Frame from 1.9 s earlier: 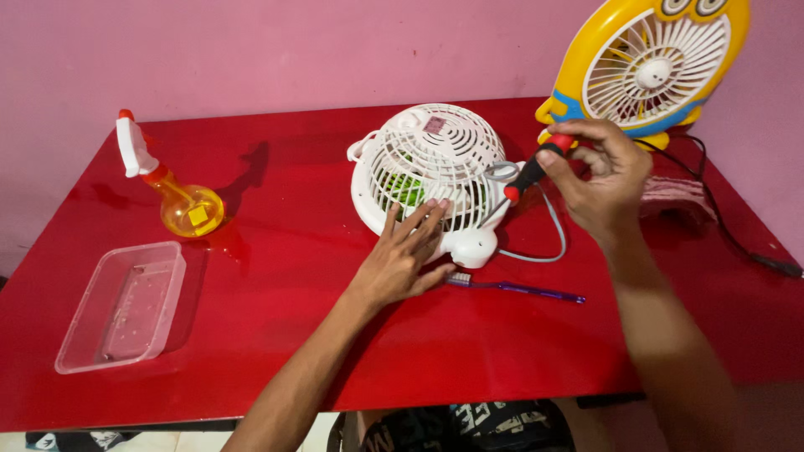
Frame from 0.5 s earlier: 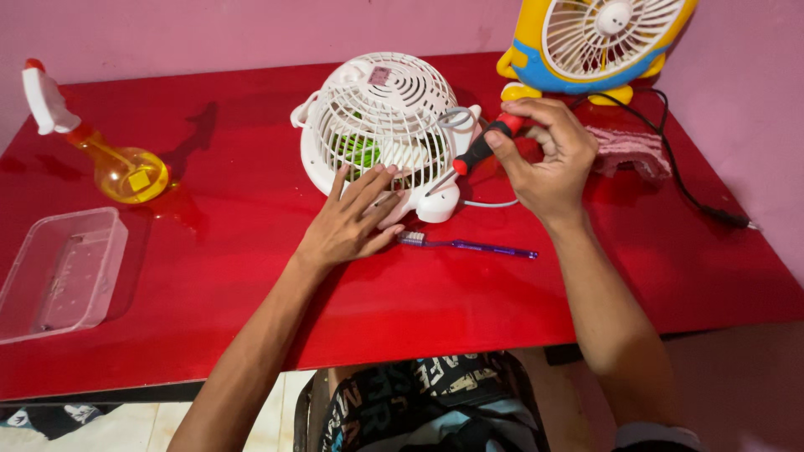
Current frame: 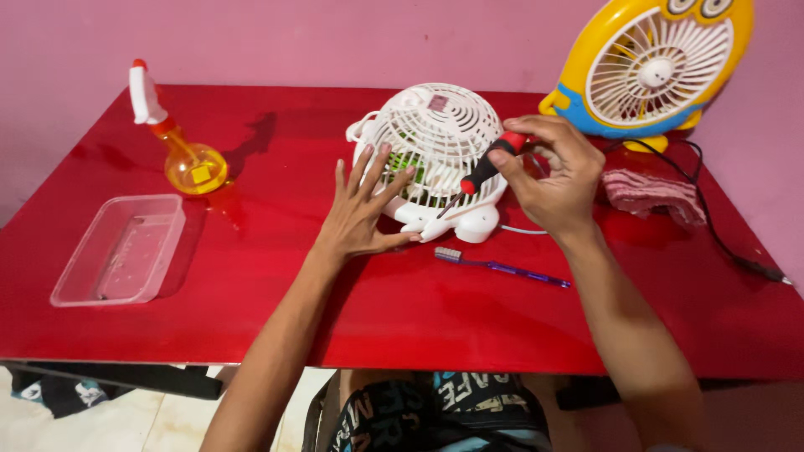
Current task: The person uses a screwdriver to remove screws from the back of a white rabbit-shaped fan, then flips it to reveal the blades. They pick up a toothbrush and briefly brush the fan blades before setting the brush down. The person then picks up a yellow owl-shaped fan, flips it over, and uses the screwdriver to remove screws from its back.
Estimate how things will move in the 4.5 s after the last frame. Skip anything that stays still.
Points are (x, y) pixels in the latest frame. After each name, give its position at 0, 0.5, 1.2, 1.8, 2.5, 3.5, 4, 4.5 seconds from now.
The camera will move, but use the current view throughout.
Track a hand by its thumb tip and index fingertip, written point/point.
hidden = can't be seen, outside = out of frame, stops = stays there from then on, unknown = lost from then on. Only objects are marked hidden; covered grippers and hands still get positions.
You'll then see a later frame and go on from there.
red and black screwdriver: (482, 171) (449, 169) (436, 172) (440, 167) (433, 169) stops
right hand: (497, 151)/(515, 125) (447, 151)/(463, 125) (441, 159)/(439, 128) (453, 154)/(451, 130) (436, 155)/(432, 121) (428, 157)/(427, 130) (426, 151)/(416, 121) (433, 155)/(426, 129)

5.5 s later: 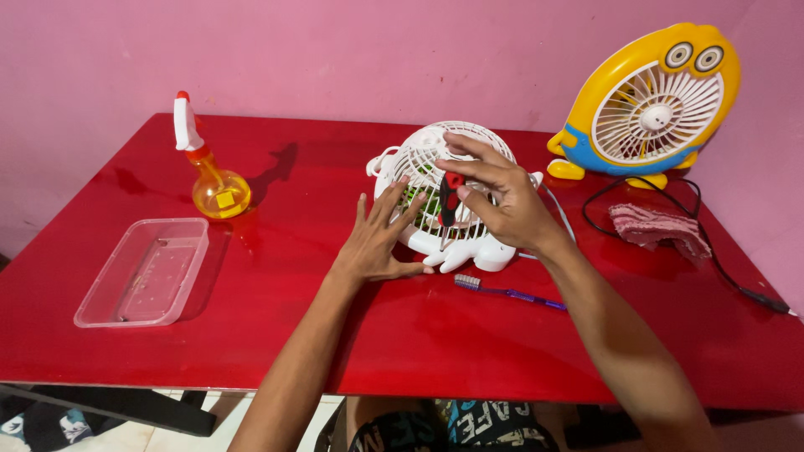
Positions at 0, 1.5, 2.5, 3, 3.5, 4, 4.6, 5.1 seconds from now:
red and black screwdriver: (448, 206) (450, 211) (485, 197) (494, 178) (558, 192) (548, 202) (539, 207) (536, 207)
left hand: (430, 278)/(423, 194) (430, 279)/(424, 196) (434, 278)/(431, 201) (440, 265)/(434, 199) (439, 269)/(433, 200) (434, 267)/(434, 204) stops
right hand: (458, 193)/(441, 170) (462, 195)/(452, 174) (489, 173)/(489, 152) (508, 155)/(510, 137) (577, 158)/(578, 145) (562, 183)/(557, 151) (553, 188)/(553, 160) (552, 186)/(550, 160)

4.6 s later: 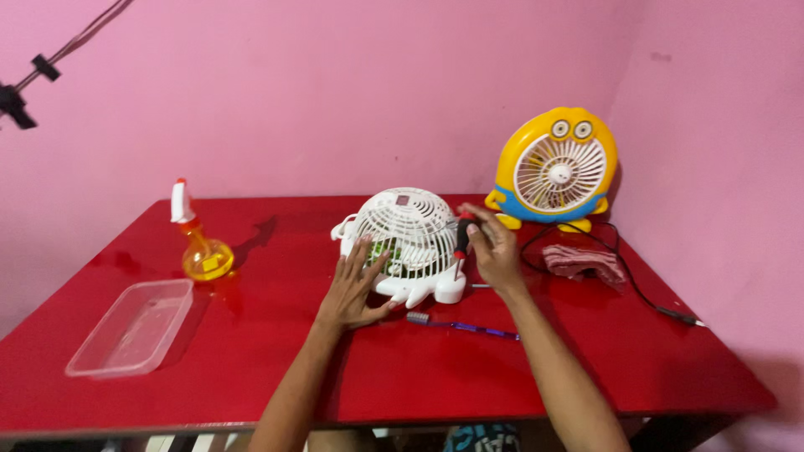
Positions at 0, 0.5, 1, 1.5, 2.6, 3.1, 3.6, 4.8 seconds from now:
red and black screwdriver: (461, 242) (461, 243) (464, 245) (466, 247) (468, 246) (468, 244) (470, 244) (483, 237)
left hand: (394, 303)/(385, 250) (391, 306)/(382, 253) (390, 307)/(382, 254) (392, 307)/(384, 254) (392, 309)/(383, 255) (354, 273)/(333, 238) (356, 277)/(349, 249) (365, 286)/(353, 259)
right hand: (468, 227)/(465, 206) (469, 226)/(465, 207) (473, 230)/(471, 209) (471, 231)/(475, 208) (471, 235)/(476, 213) (474, 234)/(474, 209) (475, 233)/(477, 208) (492, 222)/(496, 199)

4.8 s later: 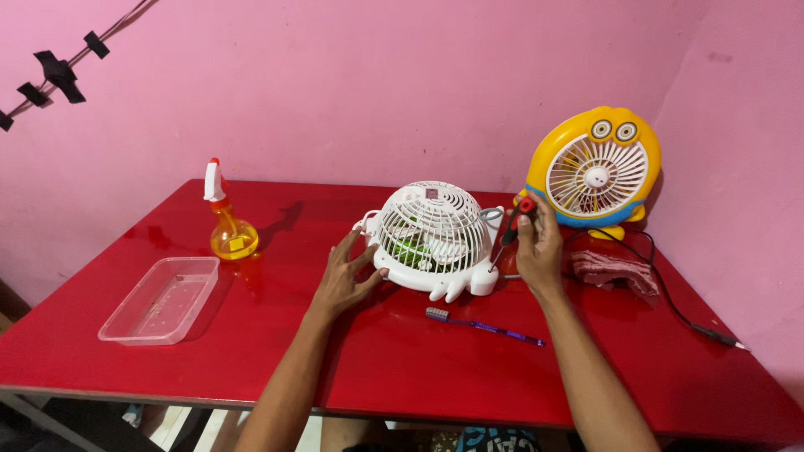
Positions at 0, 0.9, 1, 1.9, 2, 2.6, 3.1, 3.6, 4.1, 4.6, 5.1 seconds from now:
red and black screwdriver: (510, 232) (505, 236) (498, 239) (477, 251) (477, 251) (479, 250) (478, 252) (473, 246) stops
left hand: (385, 273)/(375, 245) (414, 300)/(416, 271) (419, 304)/(423, 272) (424, 313)/(436, 276) stops
right hand: (521, 217)/(528, 194) (520, 226)/(541, 202) (512, 229)/(532, 205) (486, 239)/(500, 214) (484, 240)/(498, 215) (486, 239)/(499, 216) (488, 239)/(501, 216) (488, 242)/(491, 209) (488, 242)/(486, 212) (490, 237)/(485, 207) (493, 234)/(492, 204)

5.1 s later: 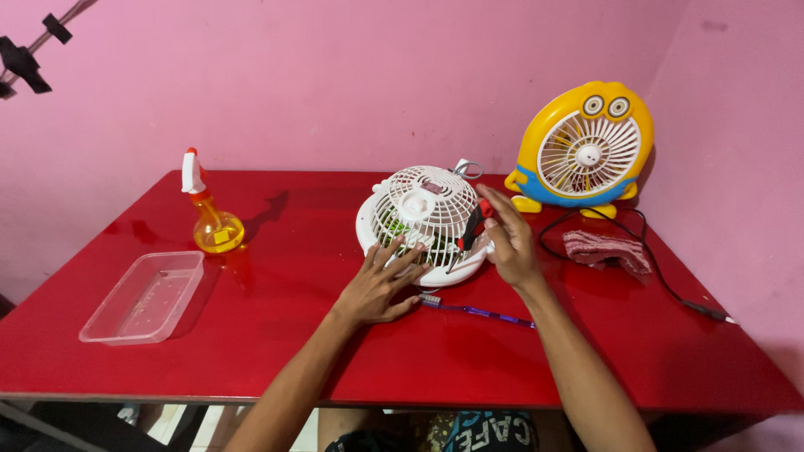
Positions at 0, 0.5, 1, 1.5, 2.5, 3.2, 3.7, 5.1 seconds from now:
red and black screwdriver: (470, 232) (471, 232) (471, 232) (470, 231) (472, 233) (490, 225) (480, 229) (459, 243)
left hand: (416, 301)/(429, 264) (418, 298)/(430, 261) (419, 298)/(430, 263) (419, 298)/(429, 263) (384, 282)/(374, 233) (397, 296)/(386, 244) (416, 295)/(423, 258) (416, 293)/(430, 263)
right hand: (484, 220)/(482, 189) (483, 220)/(481, 191) (485, 219)/(482, 193) (482, 221)/(481, 196) (484, 219)/(486, 198) (504, 211)/(507, 184) (501, 217)/(511, 189) (477, 232)/(474, 208)

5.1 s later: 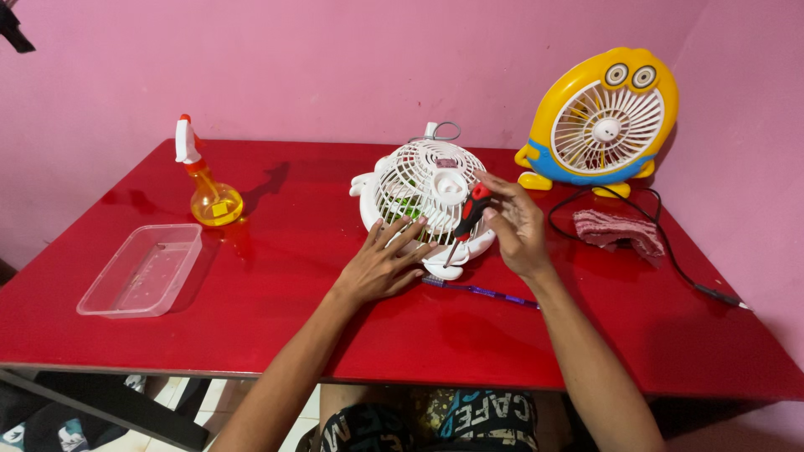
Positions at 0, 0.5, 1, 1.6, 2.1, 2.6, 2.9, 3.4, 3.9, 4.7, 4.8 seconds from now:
right hand: (487, 212)/(484, 186) (478, 210)/(484, 183) (471, 215)/(493, 191) (484, 215)/(498, 199) (484, 217)/(488, 193) (486, 214)/(490, 194) (475, 213)/(478, 187) (480, 213)/(483, 191) (485, 216)/(484, 195) (470, 216)/(478, 192) (471, 216)/(478, 192)

